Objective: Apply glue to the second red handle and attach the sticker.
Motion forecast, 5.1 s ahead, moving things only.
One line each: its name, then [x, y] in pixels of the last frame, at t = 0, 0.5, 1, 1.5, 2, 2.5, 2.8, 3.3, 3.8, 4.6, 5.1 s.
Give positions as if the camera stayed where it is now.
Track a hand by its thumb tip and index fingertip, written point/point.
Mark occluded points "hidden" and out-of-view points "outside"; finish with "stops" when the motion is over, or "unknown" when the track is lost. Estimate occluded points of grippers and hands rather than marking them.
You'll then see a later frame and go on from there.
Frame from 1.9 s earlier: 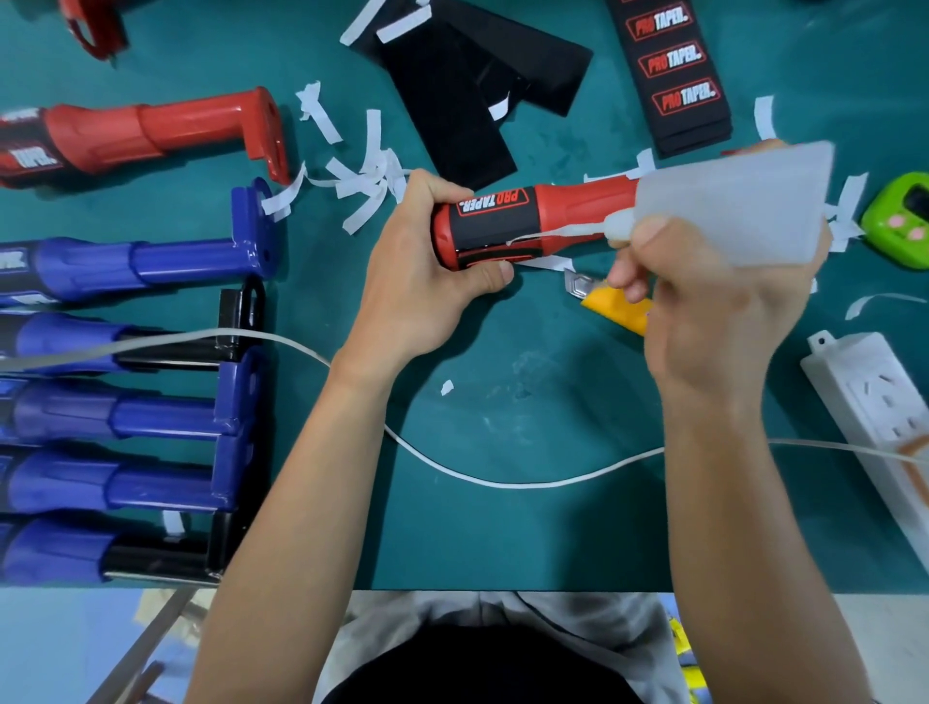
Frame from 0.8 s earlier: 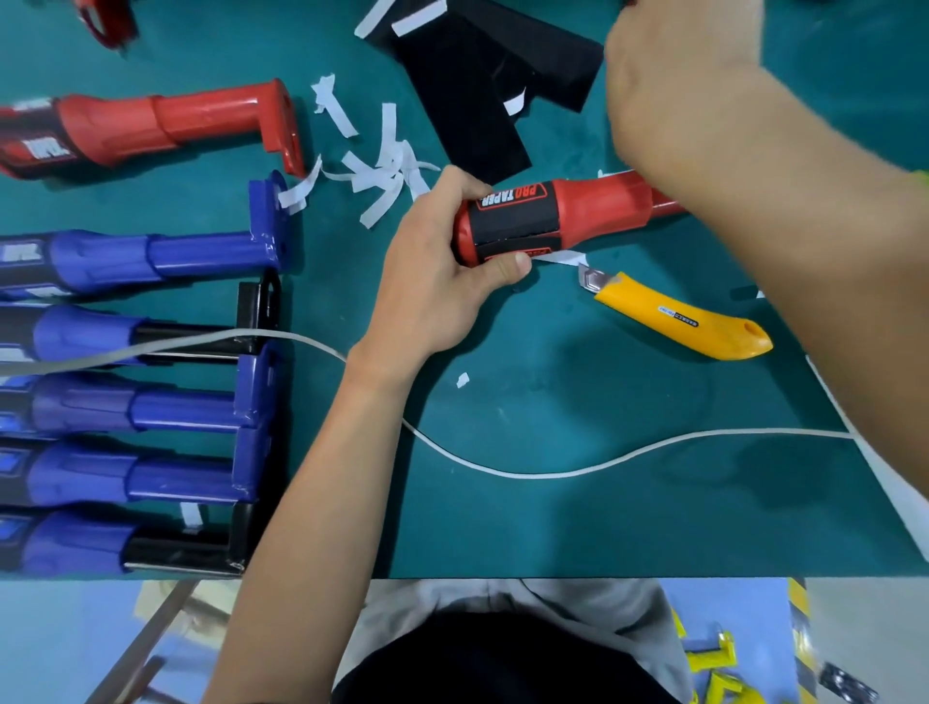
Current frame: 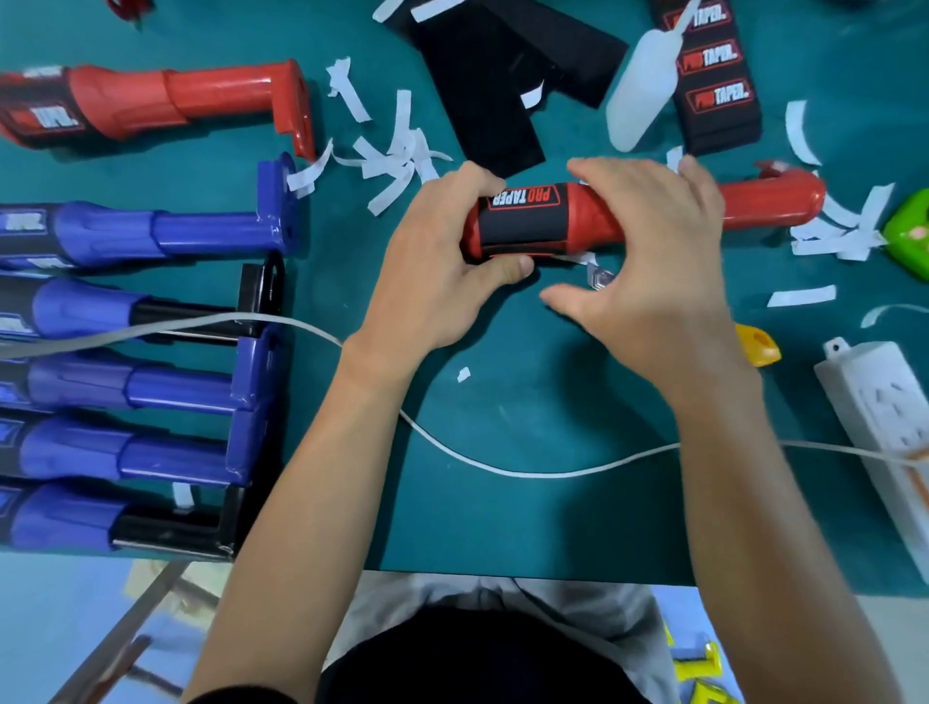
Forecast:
right hand: [537, 301]/[571, 185] [541, 256]/[576, 186] [544, 248]/[580, 184] [548, 247]/[582, 183] [551, 254]/[586, 188] [551, 251]/[579, 177] [555, 247]/[579, 179] [561, 241]/[578, 181] [558, 232]/[578, 181] [576, 239]/[576, 177] [571, 249]/[575, 178]

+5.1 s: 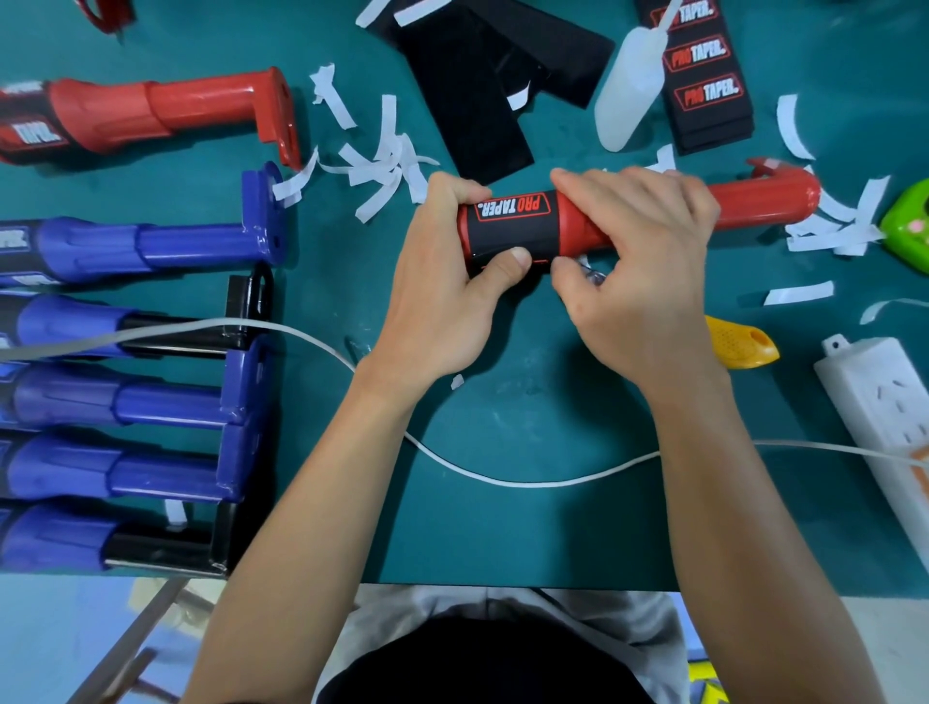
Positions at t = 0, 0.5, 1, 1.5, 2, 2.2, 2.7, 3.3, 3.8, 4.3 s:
left hand: [516, 257]/[488, 210] [516, 256]/[486, 210] [515, 259]/[486, 208] [510, 262]/[484, 209] [490, 277]/[484, 203] [490, 272]/[484, 204] [491, 269]/[484, 204] [477, 249]/[455, 243] [469, 245]/[465, 255] [464, 247]/[460, 258]
right hand: [561, 252]/[563, 179] [543, 242]/[563, 181] [537, 235]/[562, 186] [529, 239]/[558, 187] [533, 238]/[560, 184] [532, 236]/[561, 185] [520, 252]/[558, 187] [518, 256]/[561, 179] stops

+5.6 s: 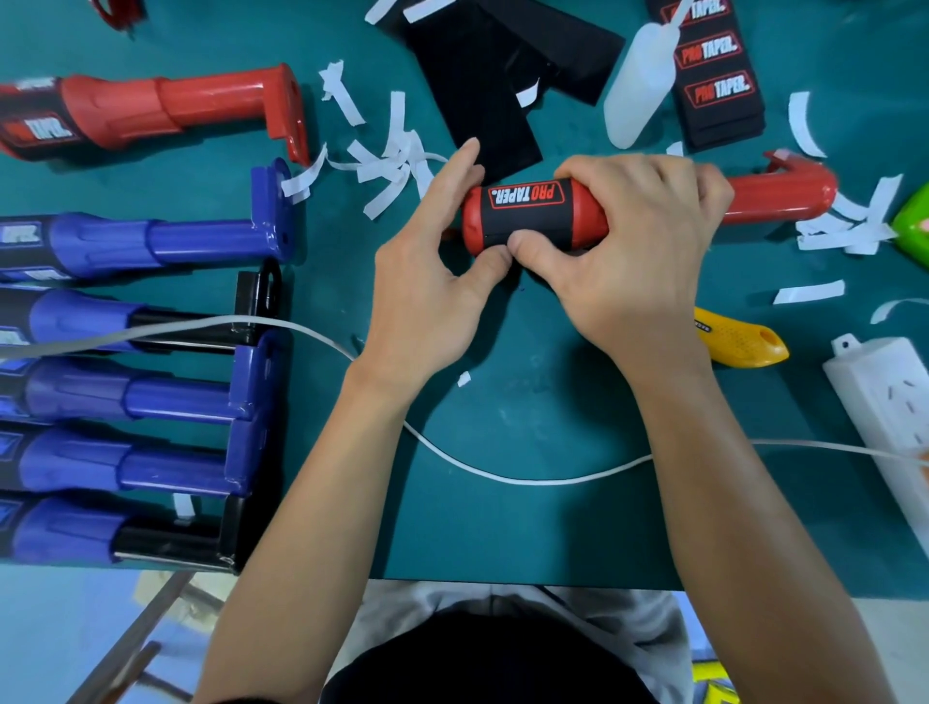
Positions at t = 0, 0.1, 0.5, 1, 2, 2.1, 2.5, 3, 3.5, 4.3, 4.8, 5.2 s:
red handle with black ProTaper sticker: [615, 208] [615, 208] [615, 208] [615, 209] [621, 211] [623, 210] [551, 278] [499, 298] [505, 310] [557, 309] [578, 270] [493, 315]
left hand: [502, 260]/[470, 153] [501, 258]/[469, 150] [494, 259]/[456, 143] [493, 259]/[454, 144] [461, 253]/[443, 135] [446, 261]/[429, 132] [517, 248]/[435, 140] [420, 179]/[418, 126] [373, 148]/[431, 146] [371, 169]/[338, 141] [400, 181]/[410, 144] [418, 173]/[519, 170]
right hand: [516, 226]/[563, 181] [517, 224]/[563, 178] [519, 223]/[566, 178] [520, 226]/[564, 179] [633, 246]/[616, 171] [632, 245]/[610, 181] [514, 310]/[563, 229] [471, 336]/[461, 252] [478, 346]/[458, 240] [529, 358]/[500, 227] [526, 304]/[556, 192] [484, 305]/[474, 283]

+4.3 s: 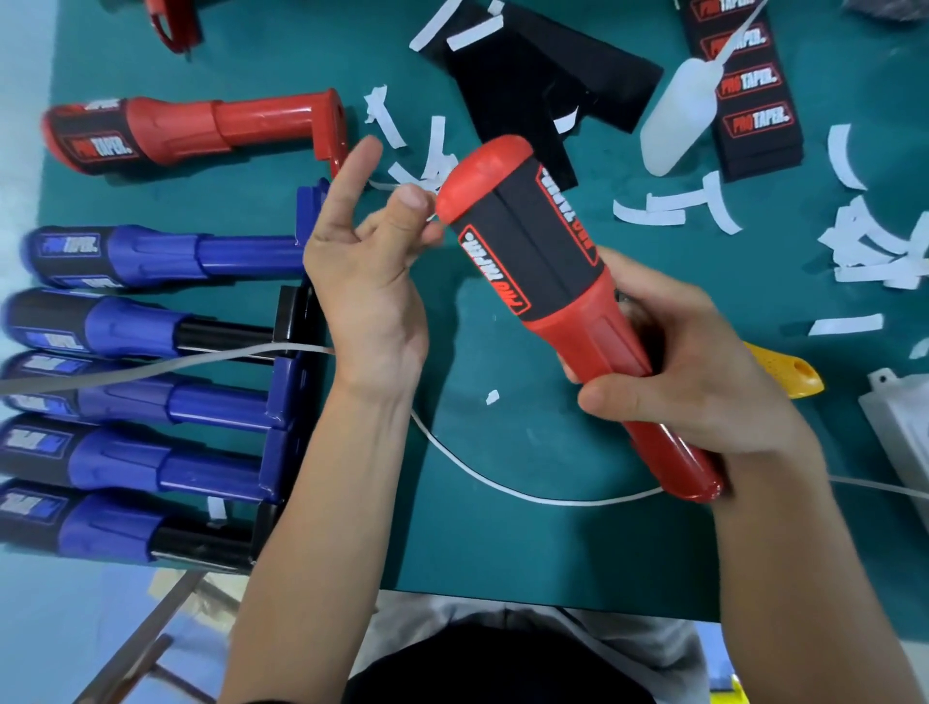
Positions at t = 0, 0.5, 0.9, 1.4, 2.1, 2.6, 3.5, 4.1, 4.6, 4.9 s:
red handle with black ProTaper sticker: [595, 337] [614, 297] [528, 338] [539, 369] [545, 375] [544, 379] [536, 373] [543, 363] [547, 307] [584, 299]
left hand: [414, 191]/[382, 164] [441, 203]/[452, 168] [460, 197]/[561, 198] [491, 203]/[563, 228] [499, 217]/[561, 242] [501, 218]/[570, 249] [487, 220]/[555, 247] [510, 211]/[554, 244] [465, 198]/[477, 182] [521, 242]/[480, 182]
right hand: [566, 384]/[540, 253] [562, 329]/[595, 219] [521, 329]/[509, 305] [561, 275]/[545, 177] [554, 292]/[556, 206] [550, 296]/[554, 230] [539, 341]/[542, 301] [592, 271]/[596, 343] [566, 339]/[546, 319] [599, 335]/[594, 273]

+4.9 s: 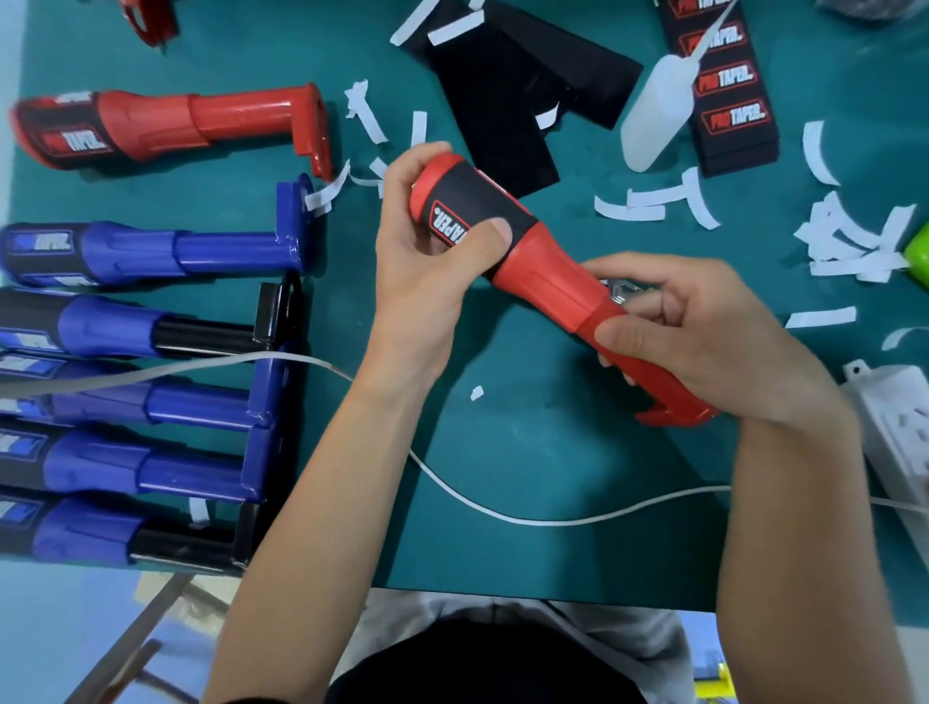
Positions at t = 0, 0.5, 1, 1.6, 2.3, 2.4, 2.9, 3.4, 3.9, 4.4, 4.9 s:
red handle with black ProTaper sticker: [566, 293] [568, 301] [595, 277] [589, 279] [605, 268] [610, 266] [614, 264] [614, 262] [603, 257] [444, 249] [151, 158]
yellow utility knife: [621, 290] [621, 290] [775, 243] [775, 228] stops
left hand: [503, 237]/[462, 177] [454, 202]/[458, 187] [544, 251]/[476, 162] [497, 224]/[479, 175] [496, 240]/[482, 173] [505, 260]/[492, 176] [511, 270]/[484, 173] [505, 264]/[487, 174] [475, 221]/[442, 166] [324, 312]/[293, 199] outside
right hand: [581, 329]/[575, 267] [594, 353]/[581, 264] [603, 320]/[617, 240] [606, 311]/[614, 241] [632, 290]/[623, 235] [640, 285]/[629, 230] [651, 282]/[630, 226] [662, 269]/[632, 218] [640, 269]/[625, 213] [453, 269]/[442, 204] [208, 150]/[175, 138]

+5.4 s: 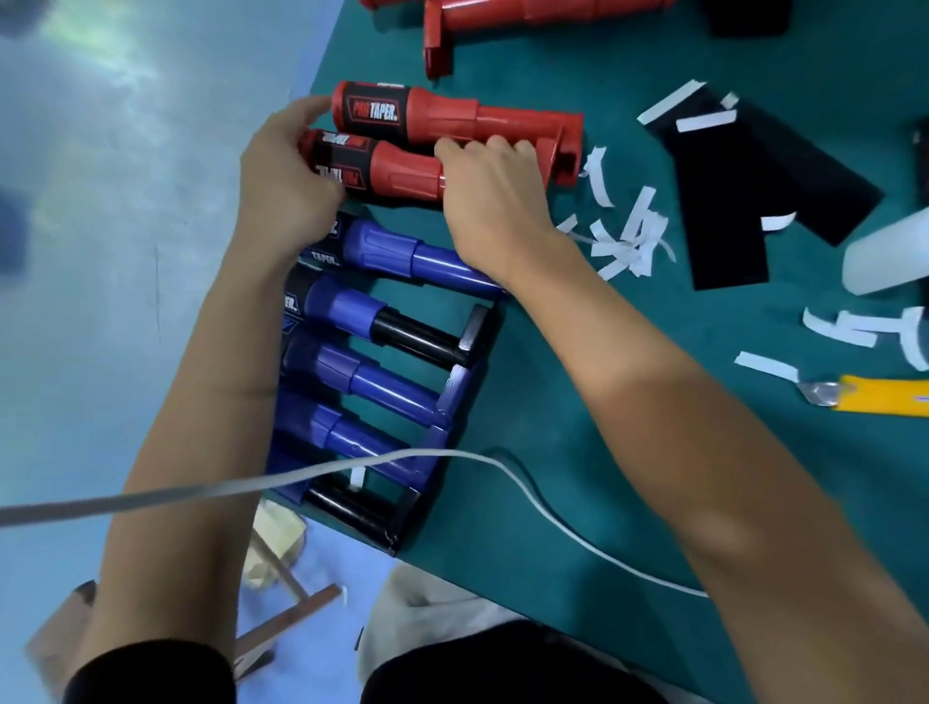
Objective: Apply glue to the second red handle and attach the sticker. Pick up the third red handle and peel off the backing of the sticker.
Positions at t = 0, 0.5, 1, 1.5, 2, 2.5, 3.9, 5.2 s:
plain red handle: [544, 7] [544, 7] outside [555, 49] [723, 191] [739, 378] [747, 342] [747, 342]
black ProTaper sticker: [922, 174] [922, 174] [922, 174] [922, 174] [922, 174] [922, 174] outside [762, 404]
left hand: [326, 192]/[325, 113] [336, 67]/outside [435, 30]/[450, 4] [449, 52]/[459, 29] [589, 108]/[632, 53] [670, 371]/[707, 325] [759, 293]/[802, 282] [800, 420]/[855, 337]
right hand: [483, 197]/[452, 151] [557, 106]/[536, 67] [614, 68]/outside [622, 99]/[627, 25] [762, 305]/[782, 228] [770, 433]/[797, 371] outside [898, 453]/[864, 441]

